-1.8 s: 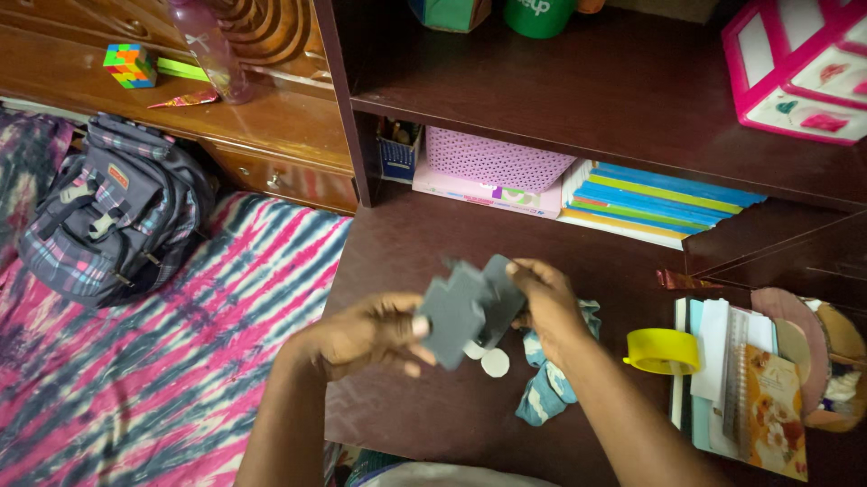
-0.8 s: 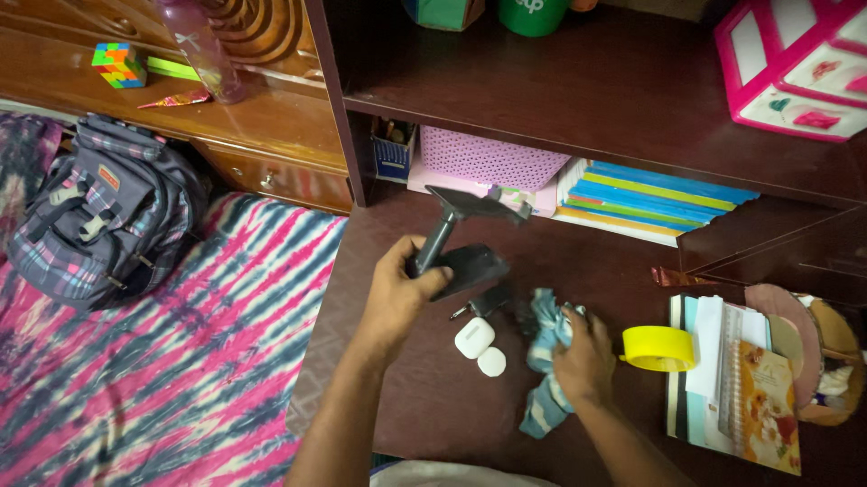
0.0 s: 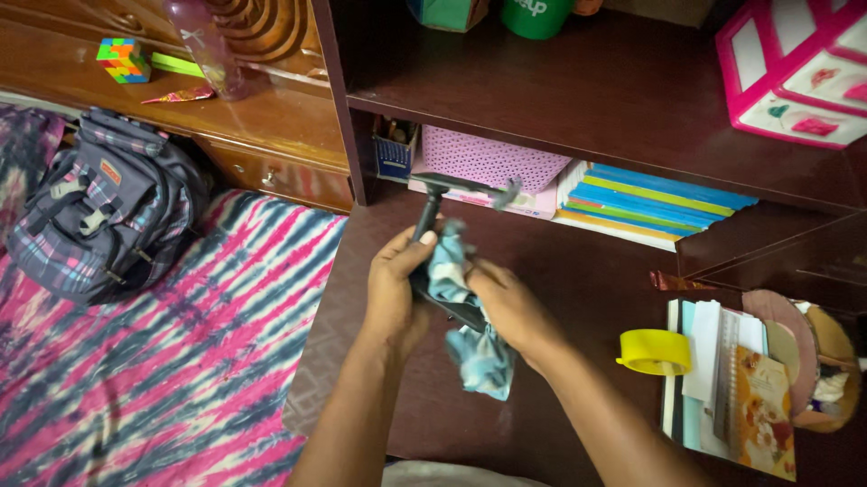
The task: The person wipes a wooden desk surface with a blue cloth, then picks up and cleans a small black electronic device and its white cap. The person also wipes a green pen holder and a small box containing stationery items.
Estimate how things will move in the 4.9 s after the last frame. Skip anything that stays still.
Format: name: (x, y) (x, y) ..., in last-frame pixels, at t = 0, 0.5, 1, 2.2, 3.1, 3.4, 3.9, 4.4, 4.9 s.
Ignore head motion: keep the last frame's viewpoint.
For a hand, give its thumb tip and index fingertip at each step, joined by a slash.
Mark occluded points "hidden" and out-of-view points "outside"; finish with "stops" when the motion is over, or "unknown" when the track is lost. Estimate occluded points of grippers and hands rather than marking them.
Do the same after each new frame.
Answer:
black folding phone stand: (444, 230) (423, 218) (465, 254) (486, 241) (446, 285) (405, 226) (414, 209) (462, 258) (500, 228)
blue and white cloth: (467, 311) (447, 315) (494, 352) (499, 386) (448, 246) (466, 319) (453, 231) (488, 244) (466, 260)
left hand: (431, 237)/(442, 225) (419, 239)/(421, 237) (444, 251)/(451, 225) (450, 233)/(477, 250) (422, 235)/(453, 245) (351, 182)/(385, 183) (424, 204)/(456, 213) (441, 221)/(470, 237) (430, 215)/(438, 199)
right hand: (466, 268)/(446, 271) (435, 312)/(429, 300) (504, 275)/(495, 273) (484, 287)/(472, 305) (468, 256)/(479, 241) (480, 307)/(491, 299) (477, 250)/(489, 218) (506, 231)/(487, 252) (460, 276)/(461, 285)

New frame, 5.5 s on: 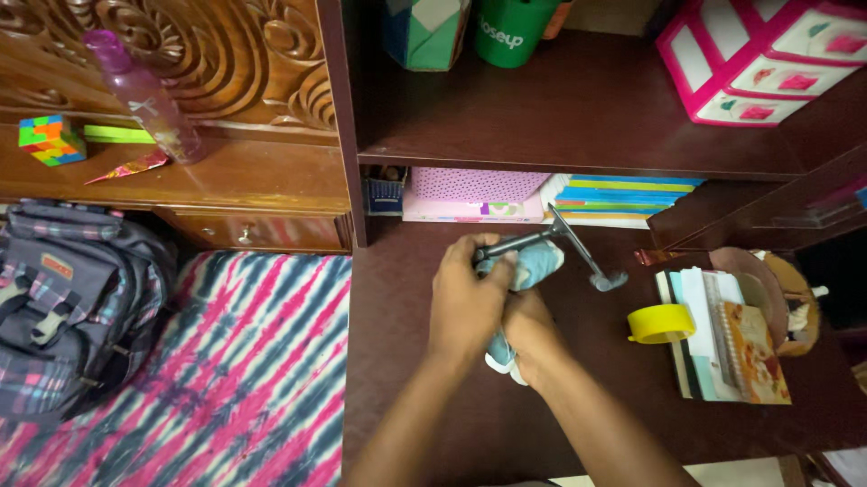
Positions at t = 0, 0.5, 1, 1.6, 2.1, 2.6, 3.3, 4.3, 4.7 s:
black folding phone stand: (531, 243) (571, 234) (569, 262) (523, 269) (461, 278) (539, 267) (521, 316) (511, 372) (516, 333)
blue and white cloth: (522, 277) (545, 282) (572, 275) (540, 289) (547, 310) (550, 278) (605, 273) (524, 282) (607, 252)
left hand: (506, 257)/(490, 244) (565, 250)/(541, 253) (570, 231)/(558, 244) (533, 245)/(529, 253) (467, 250)/(459, 276) (526, 242)/(540, 278) (522, 293)/(499, 298) (508, 318)/(501, 314) (521, 323)/(501, 317)
right hand: (491, 277)/(479, 276) (519, 275)/(512, 263) (557, 274)/(546, 268) (527, 279)/(518, 284) (537, 304)/(524, 311) (537, 280)/(529, 272) (632, 247)/(614, 247) (547, 297)/(543, 284) (612, 244)/(592, 246)

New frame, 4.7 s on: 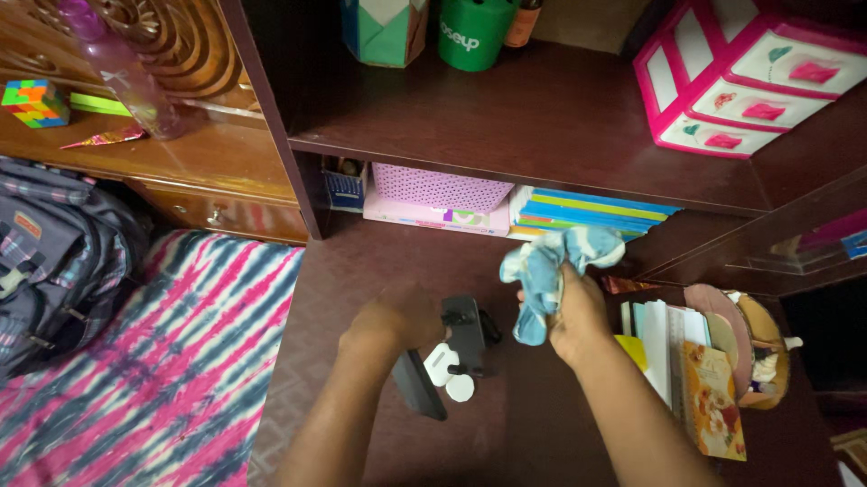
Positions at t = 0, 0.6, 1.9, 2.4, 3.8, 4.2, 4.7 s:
black folding phone stand: (440, 345) (458, 343) (443, 268) (449, 262) (387, 322) (385, 320) (362, 341)
blue and white cloth: (553, 273) (498, 294) (550, 293) (500, 319) (555, 316) stops
left hand: (445, 335)/(430, 326) (457, 314)/(448, 306) (364, 214)/(418, 236) (409, 265)/(423, 226) (399, 349)/(378, 296) (407, 343)/(375, 312) (421, 313)/(397, 302)
right hand: (557, 266)/(540, 266) (508, 289)/(494, 290) (545, 277)/(541, 280) (516, 268)/(486, 287) (521, 312)/(525, 291) (449, 377)/(457, 337) (448, 388)/(456, 341)

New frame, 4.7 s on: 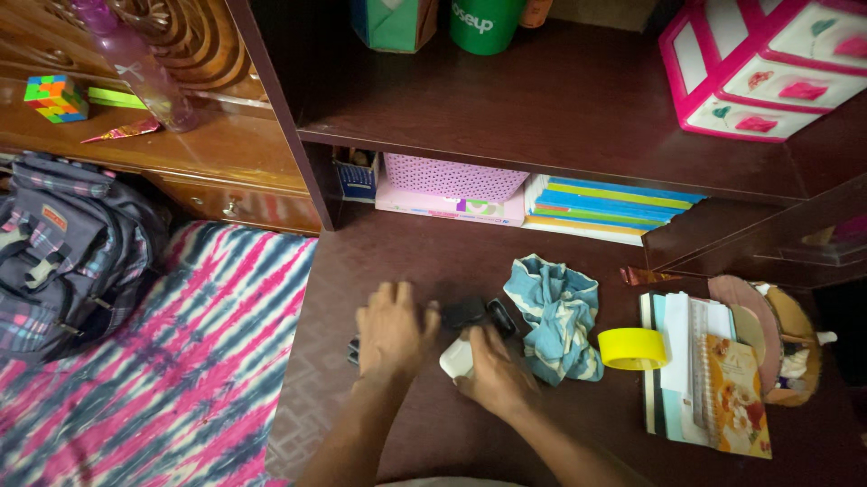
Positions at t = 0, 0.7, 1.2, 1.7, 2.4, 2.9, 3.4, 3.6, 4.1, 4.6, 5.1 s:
white earbud case: (457, 358) (442, 311) (445, 297) (458, 296) (449, 296) (455, 283) (461, 301) (464, 309) (469, 315) (477, 302) (479, 298)
black earbud cover lid: (501, 318) (499, 314) (501, 309) (474, 279) (464, 291) (473, 278) (468, 299) (459, 289) (468, 293) (471, 278) (475, 273)
left hand: (433, 306)/(408, 295) (439, 309)/(442, 301) (439, 295)/(441, 294) (457, 300)/(450, 283) (449, 294)/(442, 284) (456, 276)/(445, 271) (468, 270)/(480, 305) (455, 270)/(482, 316) (445, 261)/(475, 324) (471, 287)/(483, 304) (467, 280)/(480, 298)
right hand: (460, 381)/(468, 334) (490, 338)/(503, 292) (507, 307)/(499, 297) (486, 281)/(477, 259) (477, 293)/(468, 276) (485, 279)/(476, 268) (485, 283)/(481, 281) (491, 273)/(484, 273) (469, 291)/(471, 295) (483, 281)/(484, 293) (486, 279)/(484, 282)

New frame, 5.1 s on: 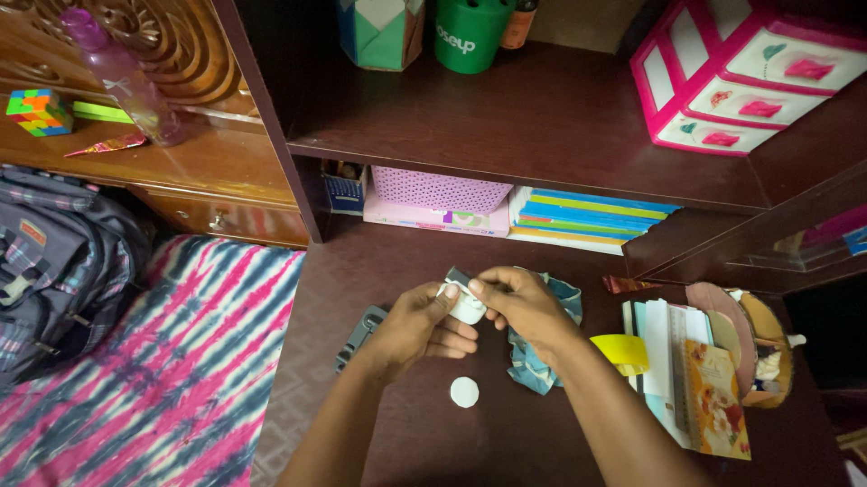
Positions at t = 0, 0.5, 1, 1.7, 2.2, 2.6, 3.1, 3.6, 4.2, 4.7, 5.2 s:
white earbud case: (463, 303) (458, 284) (450, 297) (452, 289) (439, 287) (450, 285) (507, 276) (487, 282) (476, 275) (470, 285) (472, 283)
black earbud cover lid: (461, 279) (473, 253) (469, 290) (470, 285) (443, 268) (451, 271) (521, 267) (504, 272) (493, 275) (484, 283) (485, 282)
black earbud cover body with clip: (450, 324) (450, 324) (450, 324) (450, 324) (450, 324) (450, 324) (455, 319) (475, 309) (457, 283) stops
left hand: (453, 286)/(466, 304) (434, 264)/(460, 268) (445, 295)/(449, 279) (454, 285)/(457, 268) (450, 291)/(432, 261) (461, 285)/(436, 269) (447, 353)/(436, 318) (466, 324)/(474, 292) (442, 282)/(456, 272) (433, 276)/(449, 268) (440, 265)/(457, 269)
right hand: (471, 285)/(469, 288) (485, 262)/(479, 266) (476, 290)/(475, 284) (476, 288)/(473, 277) (455, 311)/(457, 264) (459, 303)/(464, 269) (508, 296)/(526, 270) (496, 281)/(511, 272) (491, 278)/(497, 264) (483, 284)/(489, 270) (485, 283)/(491, 270)

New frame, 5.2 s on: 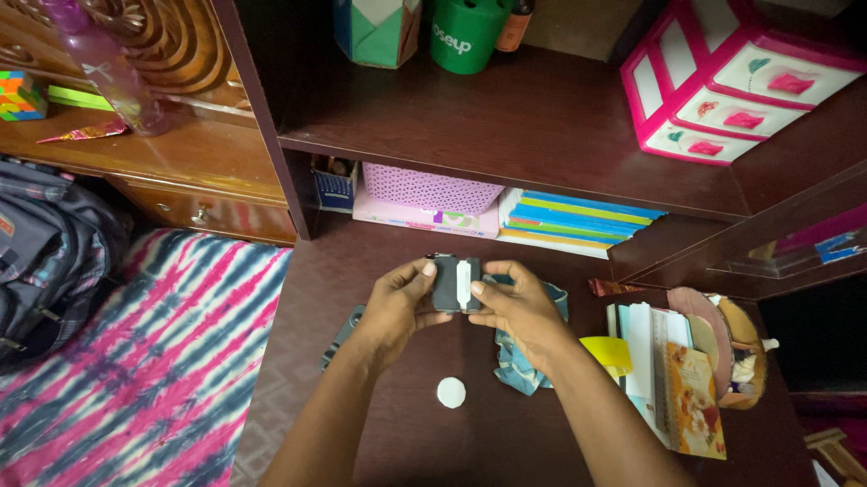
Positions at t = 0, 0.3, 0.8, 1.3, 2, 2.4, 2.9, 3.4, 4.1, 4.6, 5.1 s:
blue and white cloth: (536, 327) (536, 327) (536, 327) (536, 327) (536, 327) (536, 327) (536, 327) (536, 327) (536, 327) (520, 325) (518, 319)
white earbud case: (463, 284) (459, 278) (454, 285) (457, 307) (465, 295) (461, 286) (465, 298) (477, 292) (477, 280) (448, 298) (451, 298)
black earbud cover lid: (475, 283) (470, 275) (465, 293) (457, 319) (468, 305) (469, 275) (475, 288) (479, 284) (482, 278) (452, 294) (457, 294)
black earbud cover body with clip: (444, 284) (442, 278) (446, 273) (455, 293) (464, 287) (455, 290) (460, 303) (470, 299) (468, 281) (444, 301) (447, 301)
left hand: (431, 265)/(449, 269) (434, 264)/(446, 260) (469, 314)/(441, 261) (459, 336)/(458, 282) (455, 302)/(449, 274) (447, 285)/(453, 279) (448, 287)/(454, 295) (471, 302)/(463, 249) (476, 296)/(455, 243) (468, 326)/(457, 280) (459, 323)/(454, 283)
right hand: (476, 284)/(482, 271) (468, 280)/(479, 266) (477, 300)/(489, 253) (474, 337)/(466, 280) (482, 312)/(476, 284) (500, 274)/(477, 299) (481, 288)/(466, 267) (473, 326)/(471, 268) (481, 306)/(477, 262) (534, 320)/(557, 289) (541, 299)/(527, 296)

